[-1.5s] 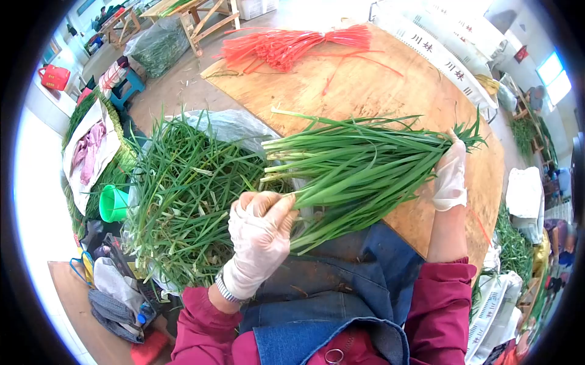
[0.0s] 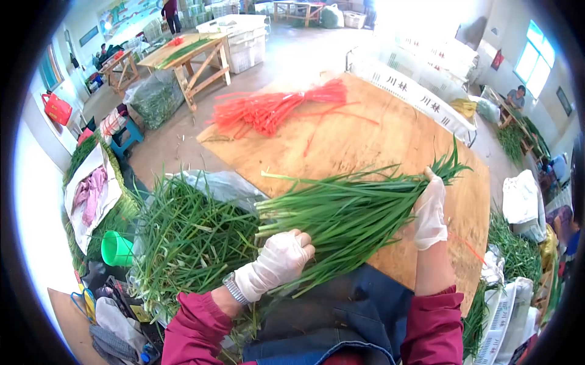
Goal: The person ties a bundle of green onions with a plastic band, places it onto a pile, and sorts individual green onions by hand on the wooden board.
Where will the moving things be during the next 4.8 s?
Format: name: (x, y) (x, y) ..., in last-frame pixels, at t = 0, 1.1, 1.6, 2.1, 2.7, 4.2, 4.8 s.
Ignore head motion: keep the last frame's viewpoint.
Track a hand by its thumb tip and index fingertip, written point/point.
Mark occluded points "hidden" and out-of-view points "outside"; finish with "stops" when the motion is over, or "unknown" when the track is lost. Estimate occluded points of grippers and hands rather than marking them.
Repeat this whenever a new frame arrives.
bunch of green onions: (352, 217) (346, 221) (345, 223) (343, 225) (338, 226) (356, 218) (343, 226)
left hand: (310, 257)/(308, 253) (284, 271)/(281, 264) (289, 262)/(287, 255) (180, 276)/(178, 277) (276, 270)/(276, 261) (282, 268)/(279, 268) (262, 272)/(260, 271)

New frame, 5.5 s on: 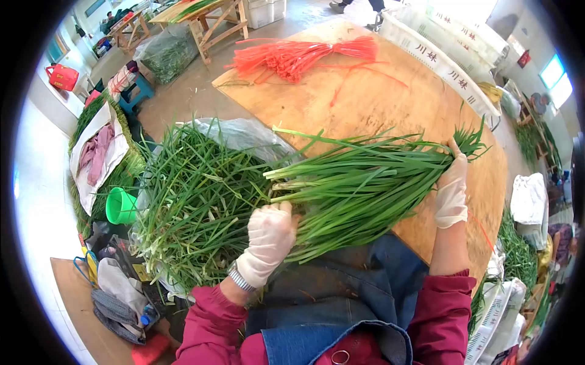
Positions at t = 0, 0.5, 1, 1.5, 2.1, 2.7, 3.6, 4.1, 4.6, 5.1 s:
bunch of green onions: (366, 182) (367, 191) (368, 191) (370, 192) (371, 192) (366, 194) (365, 192) (361, 195) (366, 192) (366, 191)
left hand: (293, 217)/(285, 214) (204, 236)/(204, 231) (308, 222)/(309, 220) (166, 241)/(168, 242) (309, 246)/(308, 239) (286, 239)/(281, 226) (301, 217)/(306, 210) (190, 231)/(182, 218) (295, 217)/(293, 209) (294, 212)/(292, 209)
right hand: (453, 137)/(446, 143) (454, 140)/(448, 145) (457, 142)/(451, 148) (456, 143)/(450, 148) (451, 140)/(446, 146) (448, 140)/(443, 145) (447, 141)/(442, 147) (441, 143)/(438, 150) (443, 140)/(438, 147) (448, 134)/(442, 140)

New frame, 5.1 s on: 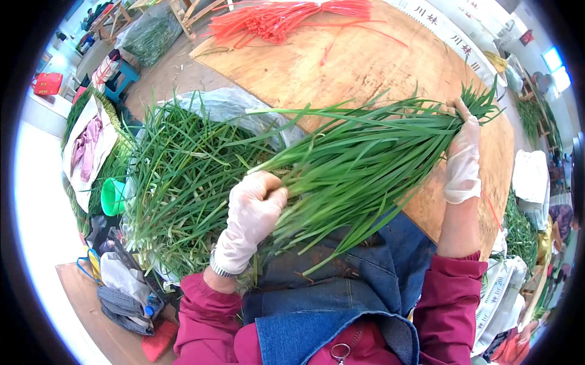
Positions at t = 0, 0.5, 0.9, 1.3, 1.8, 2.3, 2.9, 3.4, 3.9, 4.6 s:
bunch of green onions: (366, 160) (363, 159) (362, 157) (366, 163) (367, 159) (366, 161) (361, 156) (383, 127) (387, 116) (394, 129)
left hand: (282, 188)/(280, 183) (272, 180)/(273, 184) (261, 177)/(263, 178) (120, 229)/(118, 230) (265, 193)/(259, 184) (266, 176)/(271, 179) (127, 242)/(123, 233) (317, 171)/(314, 160) (325, 165)/(325, 163) (331, 174)/(330, 175)
right hand: (457, 98)/(450, 103) (457, 97)/(450, 101) (455, 97)/(449, 103) (456, 101)/(450, 107) (465, 100)/(457, 104) (471, 102)/(461, 106) (452, 78)/(442, 81) (449, 37)/(440, 43) (390, 142)/(383, 140) (385, 158)/(373, 162)

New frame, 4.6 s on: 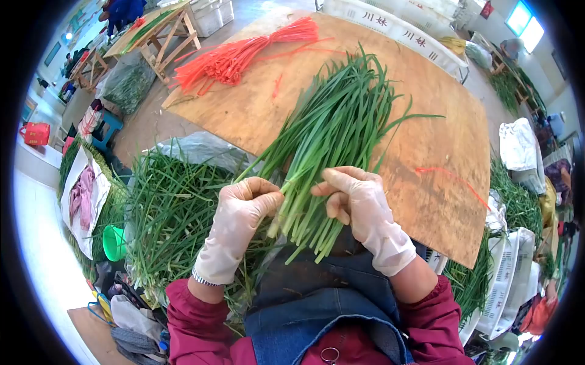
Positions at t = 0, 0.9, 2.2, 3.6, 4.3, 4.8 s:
bunch of green onions: (331, 146) (329, 150) (329, 155) (331, 159) (333, 158) (333, 154)
left hand: (279, 196)/(281, 197) (249, 183)/(254, 186) (316, 223)/(322, 221) (333, 251)/(331, 246) (294, 225)/(294, 229) (337, 249)/(327, 228)
right hand: (326, 173)/(321, 179) (341, 177)/(338, 184) (337, 186)/(319, 182) (358, 199)/(334, 184) (365, 175)/(347, 173) (349, 170)/(334, 171)

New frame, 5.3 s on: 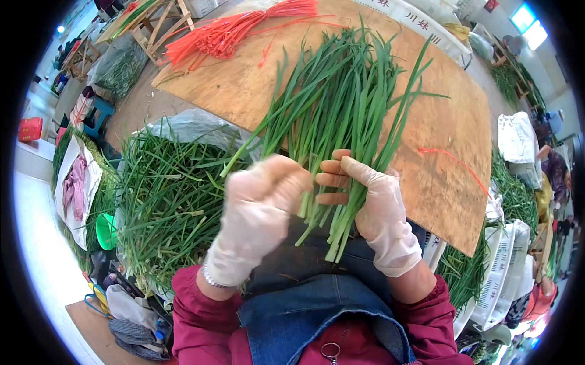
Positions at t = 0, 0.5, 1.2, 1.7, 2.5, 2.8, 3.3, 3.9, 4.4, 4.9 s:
bunch of green onions: (340, 130) (333, 133) (331, 122) (320, 127) (336, 127) (344, 129) (339, 130) (337, 125) (341, 124) (342, 123)
left hand: (300, 174)/(303, 183) (253, 216)/(247, 201) (286, 175)/(290, 181) (291, 201)/(294, 203) (282, 177)/(280, 185) (279, 190)/(273, 197) (174, 264)/(178, 265) (265, 176)/(264, 175) (318, 206)/(320, 201) (303, 196)/(305, 193)
right hand: (350, 157)/(342, 153) (379, 140)/(357, 136) (325, 127)/(318, 130) (299, 152)/(310, 152) (345, 135)/(346, 136) (377, 126)/(372, 132) (355, 139)/(350, 147) (357, 137)/(349, 141) (328, 149)/(324, 157) (326, 155)/(320, 159)

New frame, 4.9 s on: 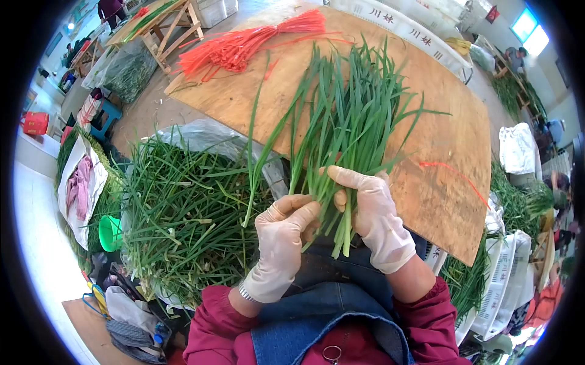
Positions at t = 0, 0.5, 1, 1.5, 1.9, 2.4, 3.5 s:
bunch of green onions: (349, 139) (347, 139) (344, 142) (345, 138) (361, 147) (361, 153) (365, 170)
left hand: (313, 205)/(314, 203) (313, 199)/(316, 199) (198, 224)/(205, 232) (319, 218)/(324, 203) (242, 196)/(244, 186) (324, 199)/(327, 187) (288, 177)/(292, 174)
right hand: (334, 168)/(328, 172) (332, 171)/(330, 173) (363, 157)/(353, 160) (346, 164)/(336, 160) (391, 161)/(383, 154) (395, 194)/(389, 191) (369, 200)/(348, 193)

